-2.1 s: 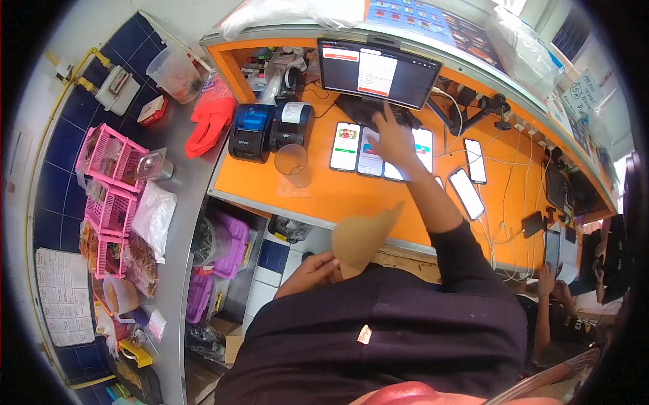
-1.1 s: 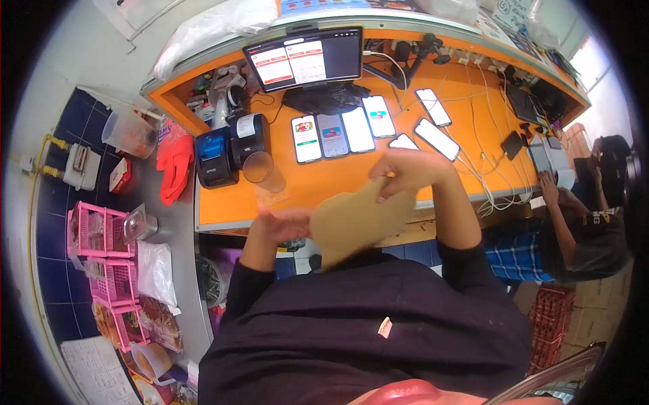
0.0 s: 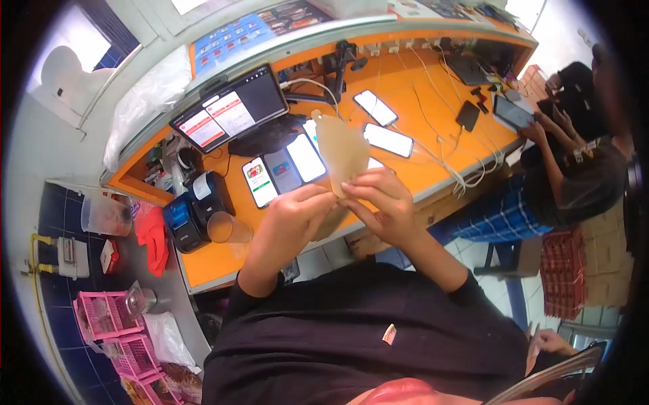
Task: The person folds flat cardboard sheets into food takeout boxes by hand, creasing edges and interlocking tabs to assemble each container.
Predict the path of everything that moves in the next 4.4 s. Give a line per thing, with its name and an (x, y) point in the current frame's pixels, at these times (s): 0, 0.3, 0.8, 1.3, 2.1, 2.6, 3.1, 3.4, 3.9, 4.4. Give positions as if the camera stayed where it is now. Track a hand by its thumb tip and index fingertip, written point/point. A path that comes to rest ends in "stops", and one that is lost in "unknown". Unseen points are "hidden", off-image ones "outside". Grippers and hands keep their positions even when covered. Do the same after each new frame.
brown cardboard takeout box blank: (340, 172) (375, 161) (268, 231) (234, 237) (219, 221) (184, 229) (152, 255) (168, 306) (175, 330) (201, 318)
left hand: (328, 212)/(334, 201) (325, 206)/(330, 192) (270, 223)/(259, 215) (228, 237)/(207, 237) (243, 253)/(236, 238) (147, 309)/(151, 252) (190, 290)/(184, 274) (180, 309)/(166, 299) (172, 333)/(150, 324) (187, 315)/(181, 309)
right hand: (346, 205)/(346, 185) (328, 211)/(325, 201) (283, 226)/(265, 205) (251, 242)/(240, 211) (266, 245)/(251, 244) (252, 281)/(240, 274) (190, 286)/(174, 263) (192, 307)/(190, 297) (199, 323)/(196, 318) (208, 309)/(207, 303)

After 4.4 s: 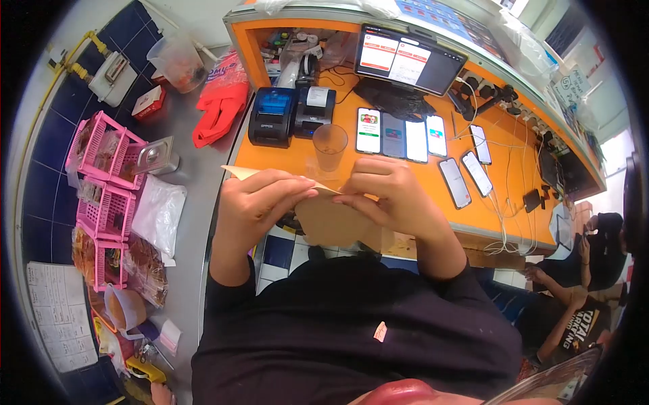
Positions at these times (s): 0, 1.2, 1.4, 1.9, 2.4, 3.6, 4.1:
brown cardboard takeout box blank: (324, 208) (335, 220) (341, 184) (367, 150) (358, 160) (348, 88) (326, 147)
left hand: (307, 194)/(308, 182) (331, 215)/(324, 204) (339, 202)/(332, 184) (342, 199)/(348, 175) (335, 196)/(338, 186) (284, 170)/(251, 110) (322, 193)/(316, 182)
right hand: (340, 203)/(348, 195) (336, 215)/(327, 191) (348, 189)/(344, 163) (366, 181)/(375, 142) (362, 201)/(363, 182) (364, 183)/(377, 166) (322, 186)/(316, 148)

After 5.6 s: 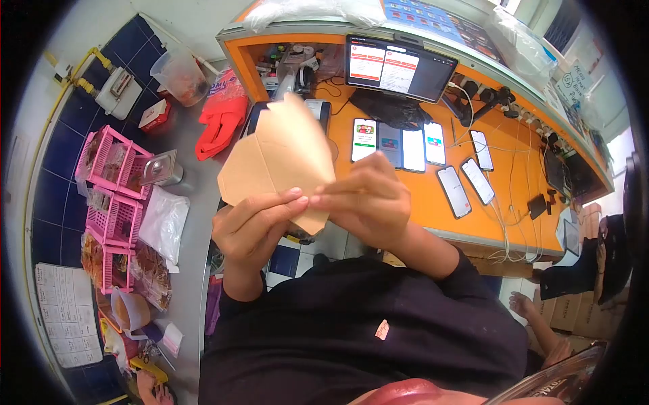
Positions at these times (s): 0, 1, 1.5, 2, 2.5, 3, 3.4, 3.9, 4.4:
brown cardboard takeout box blank: (282, 162) (279, 191) (261, 158) (234, 130) (264, 170) (266, 149) (256, 146) (260, 153) (254, 149)
left hand: (297, 209)/(300, 197) (292, 222)/(281, 210) (281, 203)/(277, 187) (240, 185)/(215, 157) (289, 212)/(281, 194) (298, 208)/(280, 189) (272, 182)/(268, 162) (260, 173)/(266, 157) (260, 186)/(270, 160)
right hand: (320, 213)/(316, 197) (291, 218)/(279, 185) (289, 214)/(287, 187) (299, 218)/(302, 193) (299, 208)/(285, 186) (302, 205)/(300, 194) (296, 188)/(304, 177) (303, 179)/(311, 183) (289, 186)/(313, 159)

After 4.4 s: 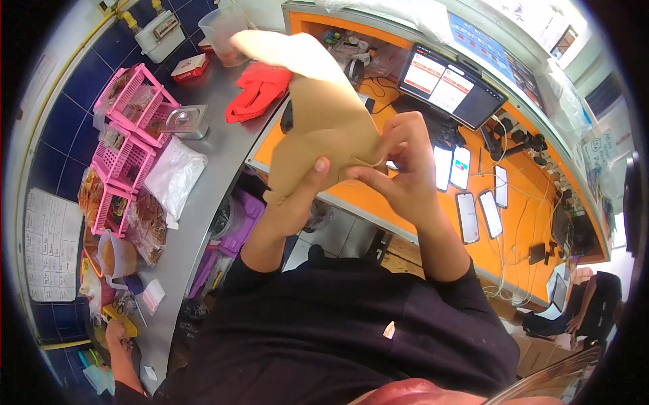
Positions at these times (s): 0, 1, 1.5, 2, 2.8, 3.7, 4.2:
brown cardboard takeout box blank: (322, 122) (342, 173) (364, 205) (349, 197) (366, 207) (407, 234) (434, 255)
left hand: (321, 160)/(335, 139) (336, 177)/(344, 153) (354, 188)/(364, 165) (347, 165)/(356, 149) (377, 225)/(375, 192) (431, 229)/(424, 166) (441, 244)/(444, 159)
right hand: (348, 170)/(378, 150) (376, 149)/(384, 143) (399, 163)/(388, 164) (389, 183)/(384, 170) (393, 209)/(398, 185) (445, 209)/(437, 201) (455, 249)/(457, 246)

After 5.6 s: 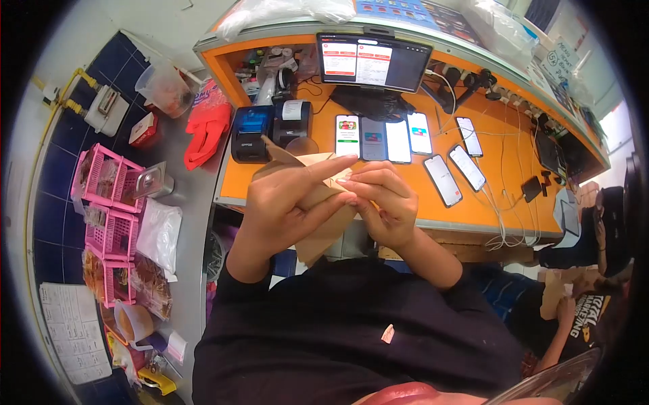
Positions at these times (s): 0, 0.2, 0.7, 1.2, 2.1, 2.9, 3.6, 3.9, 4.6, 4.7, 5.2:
brown cardboard takeout box blank: (316, 197) (343, 152) (329, 176) (332, 160) (313, 191) (321, 143) (351, 120) (334, 125) (410, 208) (407, 226) (364, 396)
left hand: (346, 198)/(345, 150) (326, 206)/(292, 144) (327, 202)/(316, 175) (296, 157)/(285, 134) (299, 168)/(312, 152) (311, 167)/(311, 143) (334, 144)/(339, 112) (349, 155)/(350, 126) (395, 214)/(401, 193) (390, 238)/(401, 218) (351, 399)/(377, 390)
right hand: (342, 200)/(344, 181) (391, 144)/(392, 144) (333, 175)/(331, 156) (372, 135)/(371, 123) (335, 202)/(333, 165) (354, 183)/(374, 175) (400, 194)/(389, 154) (361, 168)/(382, 144) (424, 235)/(435, 248) (415, 260)/(426, 274) (361, 403)/outside

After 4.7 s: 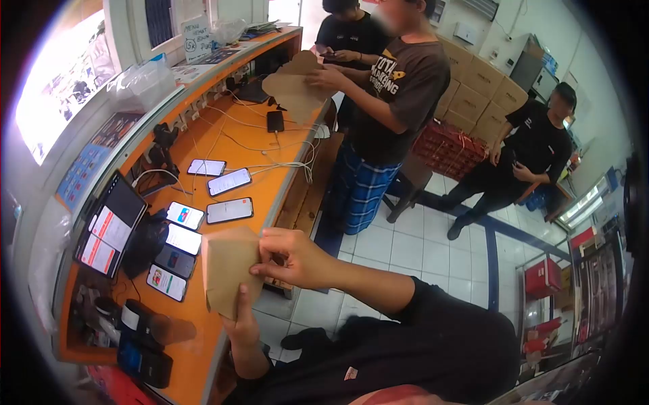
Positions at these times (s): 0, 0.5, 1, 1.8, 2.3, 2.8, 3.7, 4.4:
brown cardboard takeout box blank: (230, 271) (399, 323) (408, 334) (190, 250) (221, 251) (224, 288) outside outside
left hand: (239, 288)/(228, 272) (413, 339)/(405, 315) (415, 328)/(357, 303) (187, 254)/(151, 262) (242, 251)/(189, 264) (247, 281)/(216, 309) outside unknown
right hand: (254, 276)/(272, 268) (415, 331)/(427, 298) (414, 330)/(409, 313) (212, 218)/(200, 219) (238, 240)/(219, 226) (235, 262)/(216, 264) outside outside

